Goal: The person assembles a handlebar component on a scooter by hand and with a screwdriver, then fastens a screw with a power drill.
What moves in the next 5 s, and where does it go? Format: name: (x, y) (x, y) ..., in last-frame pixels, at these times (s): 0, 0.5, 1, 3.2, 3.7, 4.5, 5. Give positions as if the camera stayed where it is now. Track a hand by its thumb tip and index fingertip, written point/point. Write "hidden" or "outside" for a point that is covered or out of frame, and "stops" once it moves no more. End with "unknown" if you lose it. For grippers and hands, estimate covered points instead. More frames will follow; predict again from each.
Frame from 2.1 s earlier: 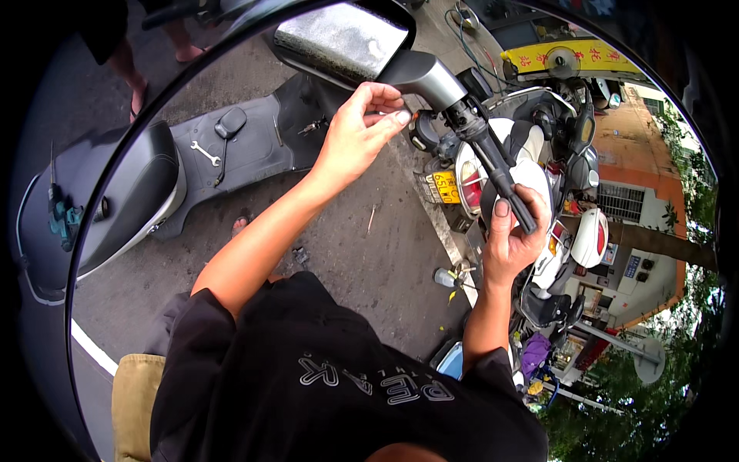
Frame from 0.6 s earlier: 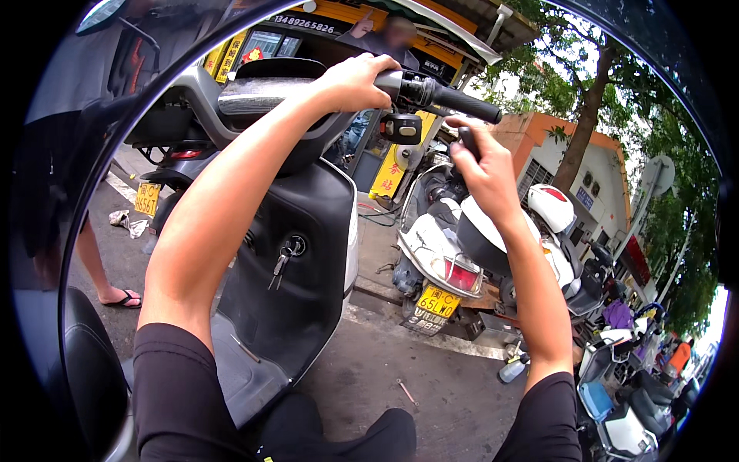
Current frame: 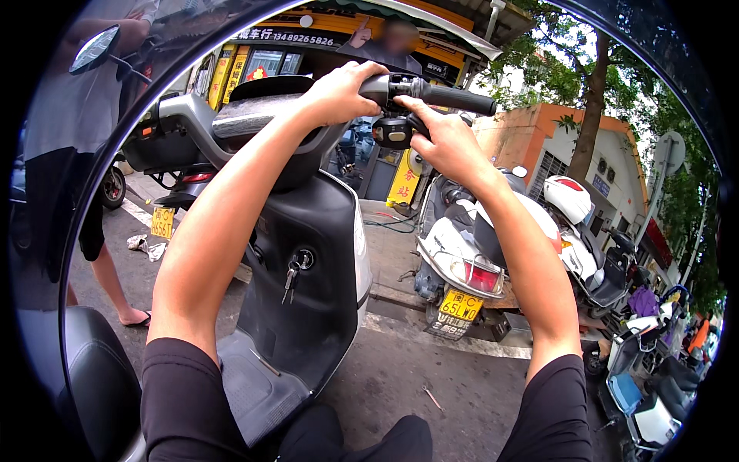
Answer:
black-handled screwdriver: (420, 127) (418, 132) (433, 144) hidden (455, 420) (438, 440) (408, 370)
left hand: (372, 111)/(383, 73) (385, 101)/(379, 72) (392, 99)/(379, 69) (277, 246)/(284, 224) (213, 386)/(212, 377) (211, 383)/(210, 381) (301, 338)/(305, 333)
right hand: (419, 138)/(401, 99) (420, 142)/(401, 101) (427, 148)/(412, 110) (464, 320)/(461, 305) (447, 408)/(443, 413) (439, 425)/(439, 422) (416, 378)/(425, 366)

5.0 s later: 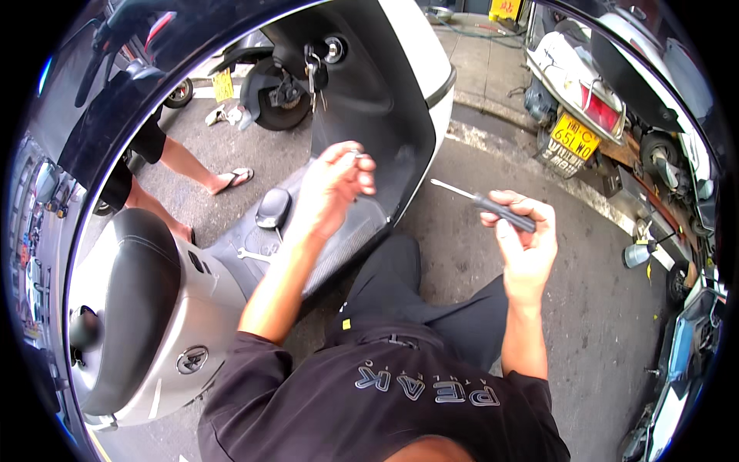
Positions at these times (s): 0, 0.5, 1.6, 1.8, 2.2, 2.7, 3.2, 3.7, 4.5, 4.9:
black-handled screwdriver: (490, 207) (476, 192) outside hidden hidden hidden hidden hidden hidden hidden
small silver screw: (357, 155) (411, 149) outside outside hidden hidden hidden hidden hidden hidden
left hand: (348, 155)/(358, 148) (404, 150)/(418, 137) outside unknown
right hand: (498, 222)/(513, 207) (486, 210)/(496, 195) outside unknown

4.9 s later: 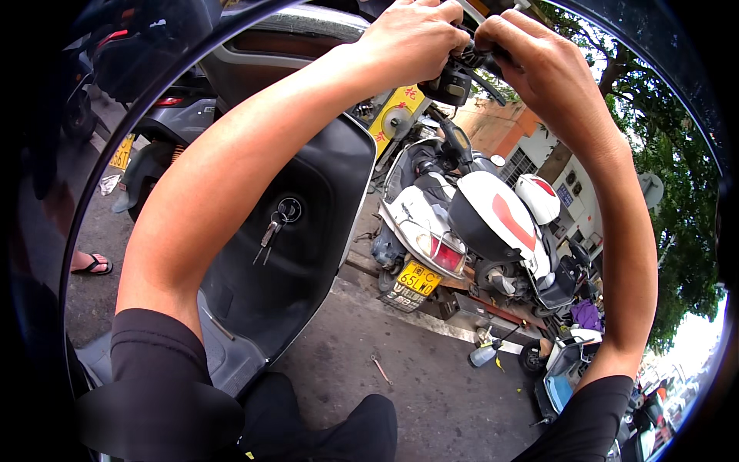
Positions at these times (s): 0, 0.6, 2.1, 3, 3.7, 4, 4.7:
left hand: (450, 38)/(468, 31) (443, 38)/(457, 33) (450, 32)/(452, 34) (448, 45)/(465, 43) (436, 45)/(458, 32) (436, 42)/(460, 31) (438, 46)/(453, 45)
right hand: (494, 54)/(485, 35) (488, 48)/(503, 31) (505, 44)/(501, 29) (493, 29)/(489, 21) (489, 50)/(496, 36) (484, 47)/(480, 23) (486, 52)/(490, 28)

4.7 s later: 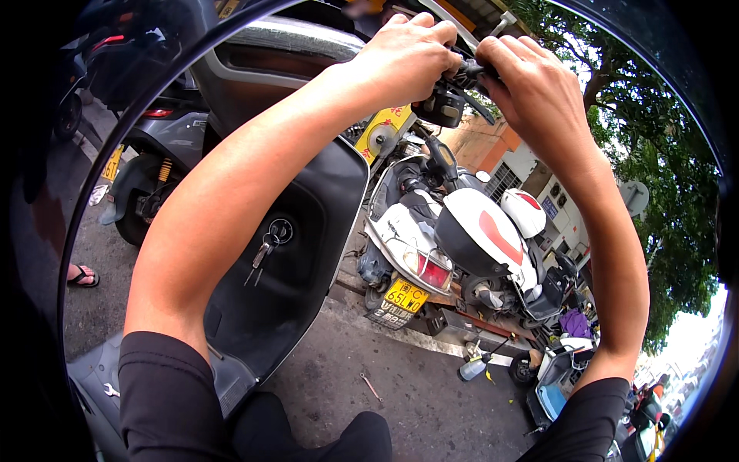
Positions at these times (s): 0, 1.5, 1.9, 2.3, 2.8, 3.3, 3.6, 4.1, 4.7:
right hand: (480, 74)/(485, 51) (485, 75)/(500, 57) (486, 72)/(505, 56) (489, 73)/(503, 59) (479, 67)/(495, 52) (470, 70)/(489, 52) (480, 62)/(493, 50) (475, 70)/(491, 47) (486, 68)/(503, 52)

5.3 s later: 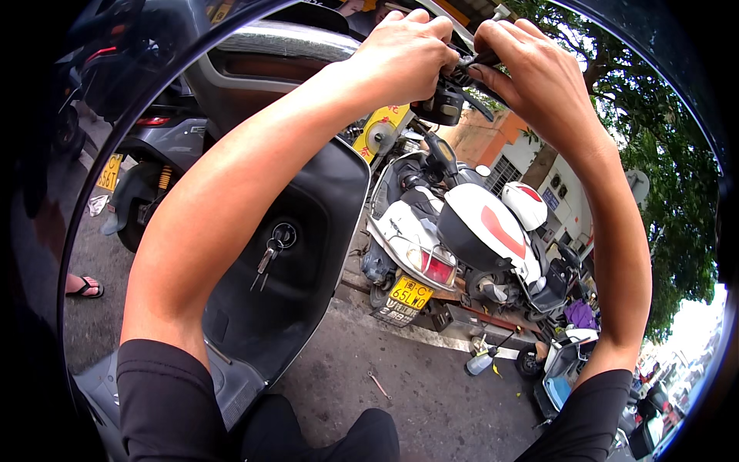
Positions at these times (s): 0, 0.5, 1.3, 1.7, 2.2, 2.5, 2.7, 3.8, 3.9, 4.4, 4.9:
black-handled screwdriver: (482, 58) (492, 58) (540, 65) (462, 231) (429, 267) (427, 342) (421, 406) hidden hidden hidden hidden
left hand: (431, 65)/(446, 62) (435, 62)/(452, 59) (430, 68)/(443, 66) (429, 67)/(439, 61) (419, 84)/(438, 63) (418, 86)/(432, 59) (434, 96)/(441, 75) (479, 128)/(468, 147) (475, 114)/(468, 145) (442, 114)/(463, 121) (445, 113)/(460, 121)
right hand: (477, 69)/(493, 48) (478, 62)/(500, 47) (535, 70)/(555, 68) (459, 238)/(472, 227) (434, 273)/(434, 257) (431, 349)/(424, 341) (423, 404)/(414, 406) (472, 92)/(459, 93) (463, 98)/(450, 102) (464, 99)/(449, 103) (460, 95)/(459, 103)

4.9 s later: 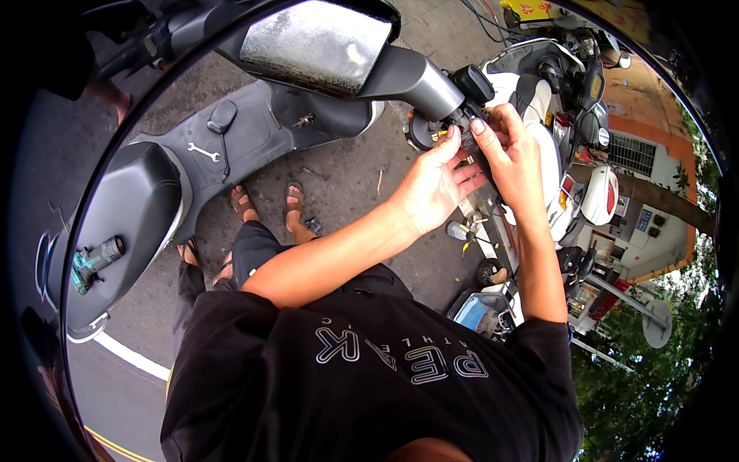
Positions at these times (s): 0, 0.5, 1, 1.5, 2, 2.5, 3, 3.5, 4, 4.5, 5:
teal cordless drill: (95, 261) (95, 261) (95, 261) (95, 261) (95, 261) (95, 261) (90, 247) (81, 276) (197, 338) (404, 255) (464, 233)
left hand: (449, 124)/(477, 131) (448, 122)/(479, 128) (444, 119)/(479, 128) (440, 109)/(475, 117) (438, 108)/(471, 116) (118, 264)/(123, 255) (97, 233)/(100, 240) (83, 275)/(84, 262) (228, 350)/(190, 287) (421, 296)/(392, 216) (430, 240)/(492, 217)
right hand: (474, 124)/(485, 122) (473, 121)/(487, 124) (509, 96)/(506, 90) (461, 75)/(450, 72) (454, 74)/(443, 62) (481, 76)/(468, 61) (490, 78)/(478, 65) (483, 78)/(469, 67) (461, 85)/(459, 62) (404, 277)/(445, 225) (423, 237)/(429, 223)

